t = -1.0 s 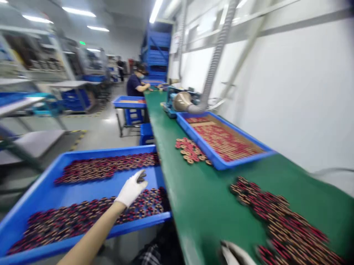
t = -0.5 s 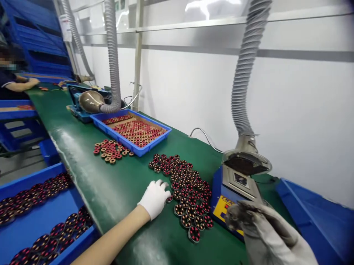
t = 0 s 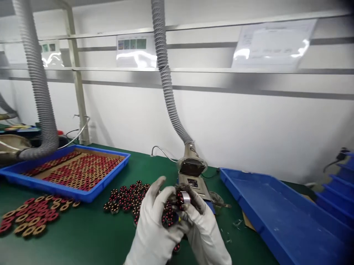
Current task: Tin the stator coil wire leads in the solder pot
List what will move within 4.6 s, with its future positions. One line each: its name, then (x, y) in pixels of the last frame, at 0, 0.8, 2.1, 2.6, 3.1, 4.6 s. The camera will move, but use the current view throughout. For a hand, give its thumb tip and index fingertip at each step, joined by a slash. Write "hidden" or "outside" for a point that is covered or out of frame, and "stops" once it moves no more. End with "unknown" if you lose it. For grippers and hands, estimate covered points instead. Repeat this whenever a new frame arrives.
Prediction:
round stator with red coils: (183, 199) (184, 209) (172, 206) (166, 205) (166, 204) (167, 211)
left hand: (170, 218)/(172, 191) (174, 218)/(183, 210) (175, 218)/(175, 196) (152, 189)/(159, 189) (154, 193)/(158, 188) (148, 197)/(153, 199)
right hand: (185, 202)/(185, 187) (191, 203)/(189, 210) (180, 204)/(178, 195) (174, 209)/(171, 197) (171, 206)/(169, 195) (176, 209)/(171, 199)

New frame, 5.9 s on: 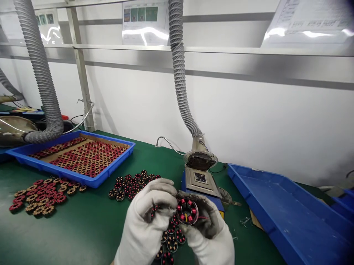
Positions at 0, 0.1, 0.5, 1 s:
round stator with red coils: (187, 211) (192, 206) (182, 217) (184, 215)
left hand: (171, 206)/(176, 212) (164, 208)/(167, 218) (187, 202)/(191, 195) (170, 200)/(170, 197)
right hand: (183, 218)/(191, 197) (187, 214)/(195, 194) (181, 221)/(186, 215) (178, 218)/(191, 214)

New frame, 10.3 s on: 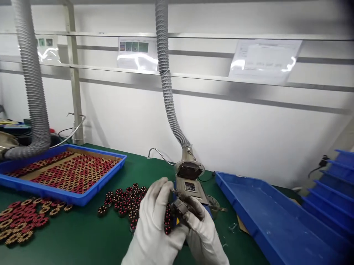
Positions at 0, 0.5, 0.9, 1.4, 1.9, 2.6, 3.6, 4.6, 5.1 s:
round stator with copper coils: (180, 209) (178, 211) (175, 218) (179, 214) (170, 210) (170, 209) (163, 209) (167, 209) (167, 213)
left hand: (171, 218)/(172, 188) (171, 219)/(176, 203) (167, 217)/(175, 206) (170, 219)/(174, 209) (163, 214)/(169, 205) (155, 205)/(161, 196) (155, 206)/(160, 196) (160, 214)/(165, 206) (154, 213)/(161, 207)
right hand: (184, 211)/(183, 196) (185, 213)/(180, 198) (176, 224)/(176, 212) (179, 219)/(181, 212) (177, 213)/(181, 199) (178, 209)/(173, 197) (168, 210)/(167, 198) (175, 206)/(166, 206) (175, 212)/(171, 200)

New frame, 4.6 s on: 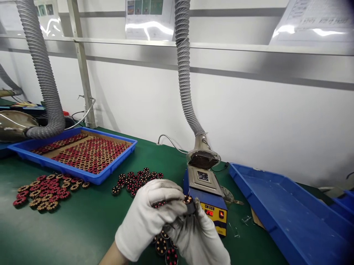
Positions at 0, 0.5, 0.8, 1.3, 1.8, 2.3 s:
round stator with copper coils: (187, 205) (186, 208) (187, 208) (184, 206) (191, 209) (181, 209)
left hand: (179, 208)/(184, 200) (172, 207)/(181, 202) (166, 202)/(174, 194) (186, 206)/(186, 182) (181, 200)/(182, 189) (176, 192)/(174, 181)
right hand: (197, 203)/(185, 200) (198, 209)/(191, 194) (200, 211)/(190, 196) (184, 219)/(194, 208) (184, 215)/(199, 209) (178, 216)/(190, 208)

